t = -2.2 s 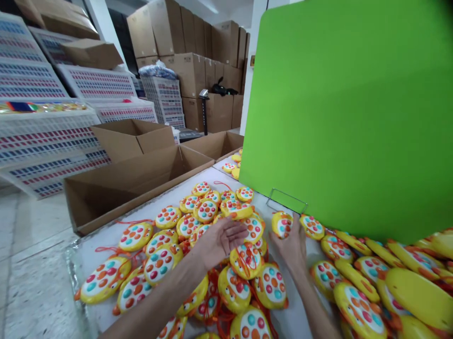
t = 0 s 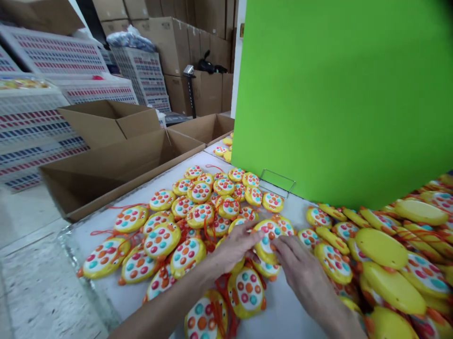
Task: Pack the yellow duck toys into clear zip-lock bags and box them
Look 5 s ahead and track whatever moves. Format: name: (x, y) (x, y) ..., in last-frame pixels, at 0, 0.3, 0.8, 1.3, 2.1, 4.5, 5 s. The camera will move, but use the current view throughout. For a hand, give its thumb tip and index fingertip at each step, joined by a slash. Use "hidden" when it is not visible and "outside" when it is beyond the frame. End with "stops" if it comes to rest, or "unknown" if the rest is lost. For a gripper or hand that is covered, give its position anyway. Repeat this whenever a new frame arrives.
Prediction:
yellow duck toy: (268, 239) (272, 270) (282, 306) outside outside hidden hidden
left hand: (263, 234)/(259, 223) (269, 276)/(265, 244) (274, 314)/(275, 284) outside/(273, 313) outside/(275, 318) unknown
right hand: (282, 256)/(269, 243) (288, 294)/(298, 264) (284, 312)/(297, 275) (290, 332)/(289, 297) outside/(281, 300) outside outside

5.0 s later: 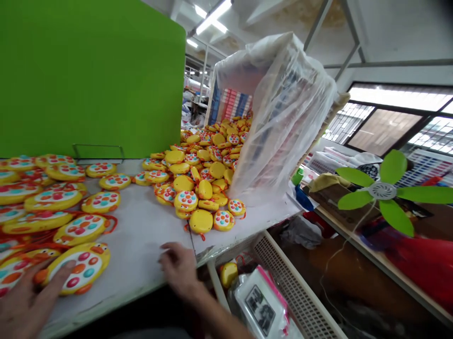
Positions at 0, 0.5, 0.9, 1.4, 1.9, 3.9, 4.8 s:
yellow duck toy: hidden (84, 262) (75, 266) (80, 260) outside hidden hidden
yellow duck toy: hidden hidden hidden hidden hidden (91, 251) (69, 231)
yellow duck toy: hidden hidden (166, 221) (166, 221) (166, 221) (166, 221) (184, 222)

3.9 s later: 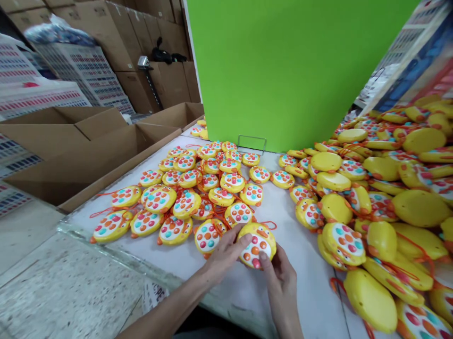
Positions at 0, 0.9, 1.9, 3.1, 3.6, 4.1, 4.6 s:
yellow duck toy: (256, 245) (244, 213) hidden hidden hidden hidden hidden
yellow duck toy: (369, 299) (371, 290) (283, 274) hidden hidden hidden hidden
yellow duck toy: (344, 244) (344, 244) (344, 244) (331, 247) (274, 253) (271, 255) (269, 259)
left hand: (251, 238)/(249, 225) (259, 233)/(260, 227) (284, 282)/(280, 254) (271, 232)/(280, 244) (268, 248)/(273, 240) (267, 258)/(268, 241) (269, 262)/(268, 246)
right hand: (266, 252)/(267, 237) (361, 301)/(379, 284) (287, 266)/(281, 259) (331, 258)/(331, 238) (292, 266)/(296, 245) (281, 267)/(291, 245) (275, 267)/(285, 245)

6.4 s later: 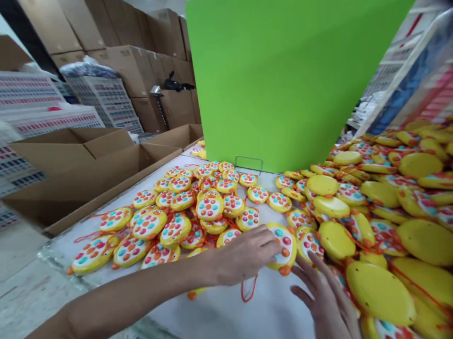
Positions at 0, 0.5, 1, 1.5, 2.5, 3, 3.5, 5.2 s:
yellow duck toy: (280, 247) (255, 275) (248, 279) (216, 191) hidden hidden hidden hidden
yellow duck toy: hidden hidden hidden hidden (258, 267) (256, 275) (253, 258) hidden
left hand: (274, 258)/(284, 260) (246, 288)/(244, 259) unknown

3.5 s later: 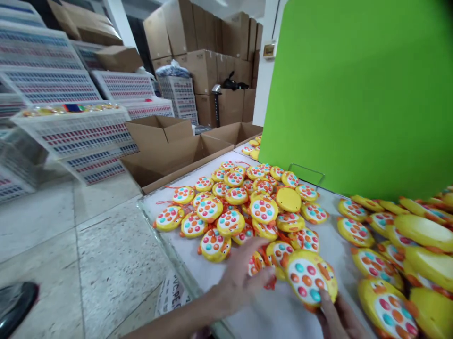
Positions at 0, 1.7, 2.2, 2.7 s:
left hand: (267, 267)/(265, 243) (201, 181)/(200, 176) (311, 320)/(322, 295) outside

